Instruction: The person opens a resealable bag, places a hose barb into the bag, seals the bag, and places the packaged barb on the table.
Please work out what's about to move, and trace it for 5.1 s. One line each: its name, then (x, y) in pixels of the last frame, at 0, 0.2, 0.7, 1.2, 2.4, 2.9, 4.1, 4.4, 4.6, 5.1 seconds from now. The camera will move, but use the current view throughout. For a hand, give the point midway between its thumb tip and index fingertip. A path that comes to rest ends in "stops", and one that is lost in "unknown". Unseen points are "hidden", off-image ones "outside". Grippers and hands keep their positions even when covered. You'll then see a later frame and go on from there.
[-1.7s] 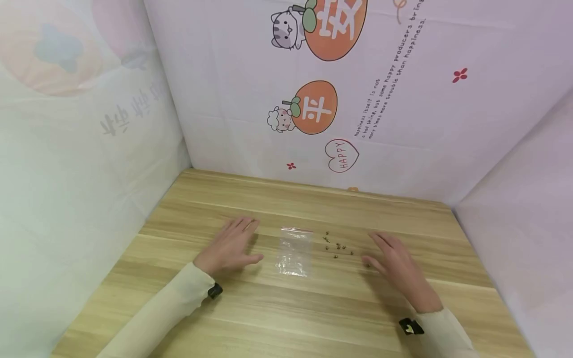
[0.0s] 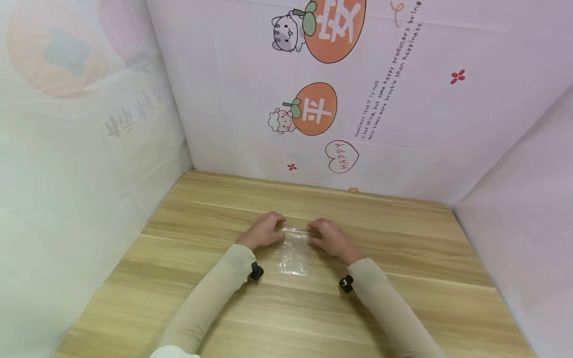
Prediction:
left hand: (291, 228) (290, 227) (292, 229) (291, 230) (288, 229) (299, 244) (309, 236) (311, 238) (310, 240) (308, 243)
right hand: (313, 234) (312, 235) (312, 236) (312, 235) (315, 235) (319, 238) (316, 239) (314, 242) (313, 246) (309, 249)

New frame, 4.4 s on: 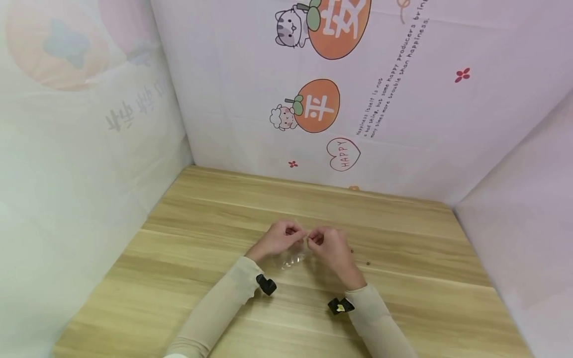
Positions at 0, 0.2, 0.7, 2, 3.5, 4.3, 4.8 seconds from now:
left hand: (312, 236) (311, 238) (308, 241) (316, 252) stops

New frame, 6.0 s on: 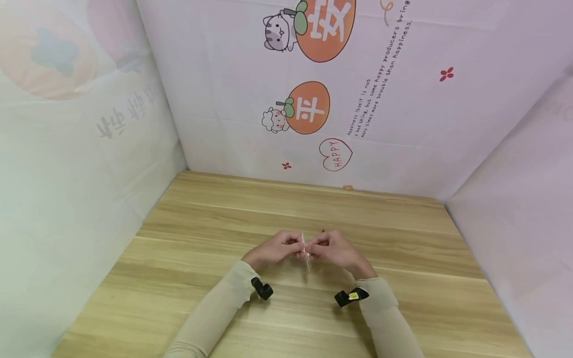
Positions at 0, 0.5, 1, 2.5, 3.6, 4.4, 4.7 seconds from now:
small clear resealable bag: (301, 256) (302, 255) (301, 258) (303, 255) (302, 256) (306, 247) (306, 245)
left hand: (312, 249) (309, 253) (306, 255) (304, 255) (292, 254) (316, 243) (319, 244)
right hand: (312, 249) (314, 251) (316, 252) (323, 247) (322, 251) (322, 242) (321, 241)

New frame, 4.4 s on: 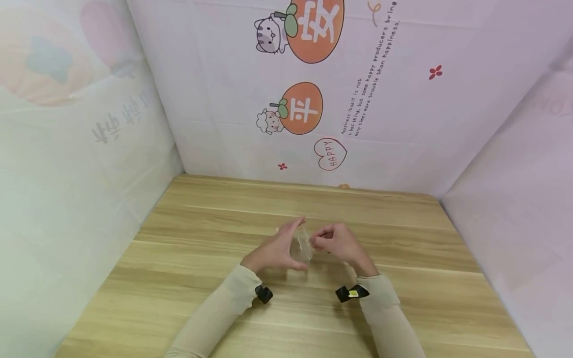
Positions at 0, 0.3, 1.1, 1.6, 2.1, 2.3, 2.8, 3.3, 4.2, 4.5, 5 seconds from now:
tiny dark hose barb: hidden hidden hidden hidden (329, 251) (329, 251) (329, 251) (327, 250) (325, 246) (324, 242) (317, 236)
right hand: (318, 240) (317, 239) (319, 242) (321, 239) (332, 234) (335, 237) (335, 250) (333, 252) (333, 248) (332, 244) (327, 238)

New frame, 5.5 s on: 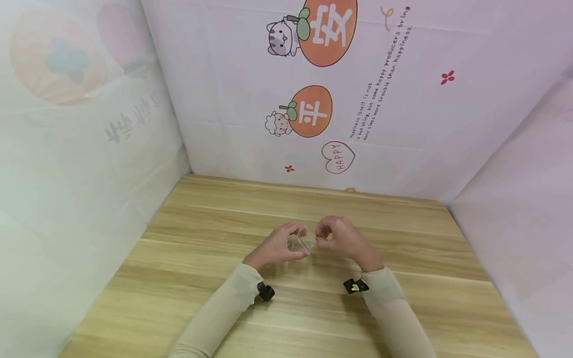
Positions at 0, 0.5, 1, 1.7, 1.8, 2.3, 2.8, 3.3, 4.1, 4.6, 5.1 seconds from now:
right hand: (325, 239) (320, 238) (321, 238) (328, 232) (330, 230) (333, 235) (335, 242) (333, 247) (331, 250) (332, 242) (332, 239)

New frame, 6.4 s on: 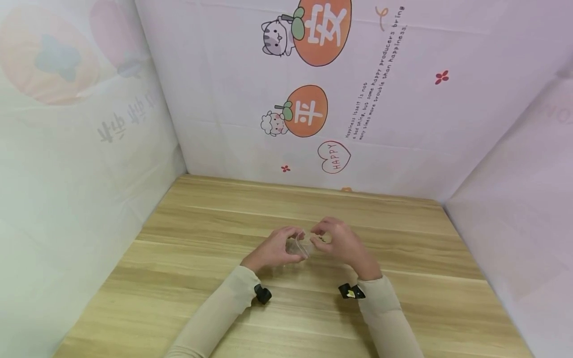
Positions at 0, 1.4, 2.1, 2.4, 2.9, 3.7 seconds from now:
tiny dark hose barb: hidden (361, 262) (361, 262) (361, 262) (361, 262) (364, 246)
right hand: (318, 237) (366, 256) (367, 266) (367, 265) (371, 263) (372, 247)

